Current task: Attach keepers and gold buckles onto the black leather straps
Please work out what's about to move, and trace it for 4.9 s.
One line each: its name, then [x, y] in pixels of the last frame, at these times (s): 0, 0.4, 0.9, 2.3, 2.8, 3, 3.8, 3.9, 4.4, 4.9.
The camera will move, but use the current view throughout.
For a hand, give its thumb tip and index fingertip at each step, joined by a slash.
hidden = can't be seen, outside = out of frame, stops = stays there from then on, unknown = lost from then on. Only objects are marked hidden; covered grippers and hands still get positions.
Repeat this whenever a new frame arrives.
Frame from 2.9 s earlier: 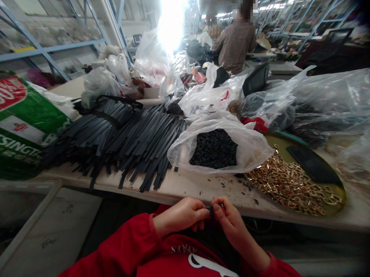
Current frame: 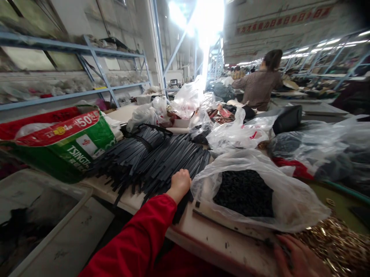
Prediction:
black leather strap: [180, 208] [183, 207] [231, 239] [238, 244] [225, 265] [224, 266] [242, 248] [242, 249] [241, 254] [246, 256]
small black keeper loop: hidden hidden hidden [255, 239] [256, 236] [254, 237] [251, 246] [250, 248] [246, 254] [258, 255]
left hand: [190, 179]/[187, 176] [190, 177]/[191, 176] [224, 208]/[220, 194] [236, 255]/[248, 244] [237, 265]/[252, 251] [237, 263]/[252, 252] [239, 250]/[239, 263] [242, 250]/[238, 261] [242, 257]/[237, 266] [245, 265]/outside
right hand: [275, 250]/[278, 238] [268, 254]/[262, 243] [229, 263]/outside [257, 237]/[257, 237] [259, 239]/[260, 240] [258, 241]/[259, 240] [257, 249]/[256, 247] [255, 250]/[255, 248] [251, 256]/[251, 257] [259, 258]/[255, 251]

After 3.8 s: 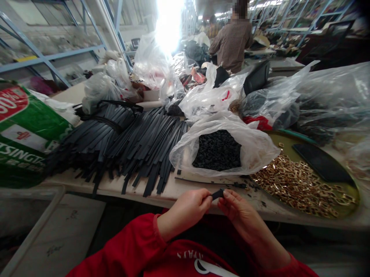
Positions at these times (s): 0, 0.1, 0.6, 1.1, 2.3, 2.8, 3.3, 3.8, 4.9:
black leather strap: [214, 196] [214, 197] [213, 201] [217, 201] [236, 188] [225, 196] [219, 202] [219, 204] [213, 184]
gold buckle: hidden hidden hidden hidden [245, 184] [234, 190] [229, 195] [218, 203] hidden
small black keeper loop: [221, 192] [220, 194] [217, 200] [225, 197] hidden hidden hidden hidden hidden
left hand: [211, 199]/[212, 207] [213, 198]/[211, 206] [214, 203]/[211, 210] [216, 207]/[213, 217] [235, 189]/[235, 199] [225, 198]/[223, 208] [218, 206]/[217, 216] [219, 208]/[217, 213] [212, 186]/[212, 189]
right hand: [224, 194]/[225, 192] [223, 195]/[223, 193] [221, 200]/[221, 201] [226, 199]/[224, 195] [248, 185]/[245, 184] [237, 189]/[237, 189] [229, 199]/[229, 196] [225, 199]/[221, 207] [223, 158]/[222, 159]

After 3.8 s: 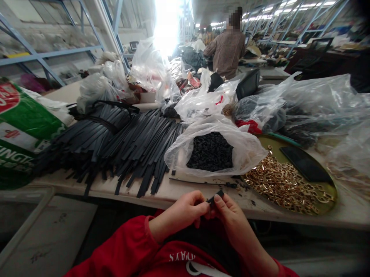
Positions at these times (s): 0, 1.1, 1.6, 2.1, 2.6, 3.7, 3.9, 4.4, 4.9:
black leather strap: [210, 202] [206, 181] [203, 175] [202, 185] [203, 192] [200, 205] [201, 206] [207, 203] [207, 206]
gold buckle: [209, 202] hidden hidden hidden hidden [209, 203] [209, 205] [222, 202] [224, 207]
small black keeper loop: hidden hidden [211, 173] [212, 181] [210, 191] hidden hidden hidden hidden
left hand: [210, 206]/[208, 211] [204, 186]/[204, 188] [204, 179]/[204, 182] [201, 188]/[202, 192] [207, 194]/[208, 200] [205, 205]/[202, 201] [208, 208]/[203, 205] [211, 206]/[208, 205] [211, 212]/[210, 210]
right hand: [216, 197]/[213, 206] [216, 159]/[215, 161] [215, 174]/[215, 174] [211, 187]/[213, 184] [212, 189]/[211, 188] [207, 211]/[210, 208] [211, 206]/[213, 211] [211, 200]/[213, 203] [210, 207]/[214, 211]

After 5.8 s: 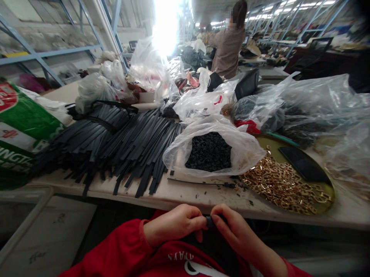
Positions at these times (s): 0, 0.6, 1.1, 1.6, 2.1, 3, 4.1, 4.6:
black leather strap: [208, 221] [211, 205] [211, 203] [199, 180] stops
black leather strap: hidden hidden hidden hidden [154, 180] [197, 173] [192, 202] [201, 188]
small black keeper loop: hidden hidden hidden hidden hidden [215, 162] [212, 182] [212, 183]
left hand: [207, 223]/[205, 236] [211, 210]/[209, 221] [211, 210]/[207, 222] [175, 165]/[174, 166] [153, 153]/[153, 155] [196, 175]/[197, 177] [202, 196]/[208, 189] [201, 190]/[202, 197]
right hand: [213, 218]/[212, 223] [216, 207]/[210, 205] [217, 208]/[210, 206] [227, 179]/[228, 178] [214, 191]/[213, 180] [218, 167]/[213, 164] [214, 182]/[218, 183] [214, 185]/[214, 183]

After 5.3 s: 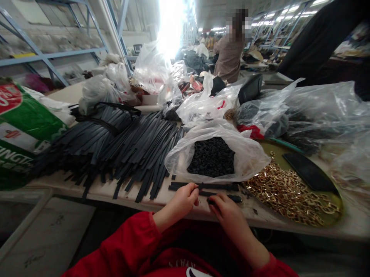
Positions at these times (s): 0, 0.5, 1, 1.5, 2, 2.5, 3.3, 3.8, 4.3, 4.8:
black leather strap: [199, 192] [204, 202] [205, 205] [207, 212] [208, 213] [208, 215] [210, 222] [221, 209] [218, 203] [206, 201]
gold buckle: hidden hidden hidden hidden hidden hidden hidden hidden [255, 179] [215, 207]
small black keeper loop: [209, 201] [210, 200] [209, 205] [209, 212] [210, 213] [210, 214] [215, 219] hidden hidden hidden
left hand: [198, 190]/[201, 196] [203, 204]/[204, 211] [207, 207]/[207, 214] [205, 217]/[211, 217] [204, 216]/[208, 215] [208, 220]/[205, 218] [210, 227]/[211, 229] [212, 216]/[213, 203] [213, 207]/[214, 213] [211, 206]/[211, 210]
right hand: [214, 204]/[210, 202] [212, 201]/[214, 204] [210, 205]/[213, 213] [212, 209]/[216, 213] [213, 211]/[214, 216] [211, 218]/[211, 215] [218, 219]/[217, 218] [217, 212]/[213, 209] [257, 181]/[255, 183] [212, 210]/[214, 211]

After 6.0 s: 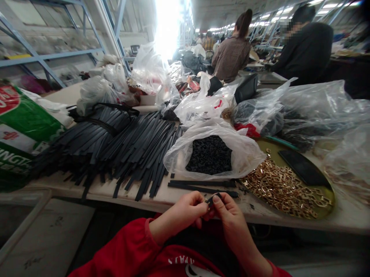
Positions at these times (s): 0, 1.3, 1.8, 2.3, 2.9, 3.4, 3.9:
black leather strap: [209, 202] [201, 191] [201, 181] [199, 186] [201, 190] [199, 190] [202, 194]
small black keeper loop: hidden hidden [221, 156] [211, 184] [208, 187] [205, 189] [207, 194]
left hand: [209, 205]/[206, 209] [206, 194]/[207, 195] [202, 184]/[201, 190] [202, 187]/[202, 194] [203, 191]/[201, 198] [203, 192]/[203, 201] [201, 200]/[206, 193]
right hand: [214, 198]/[212, 204] [217, 170]/[215, 178] [221, 158]/[222, 161] [214, 181]/[214, 184] [213, 183]/[210, 189] [208, 187]/[205, 192] [211, 192]/[206, 191]

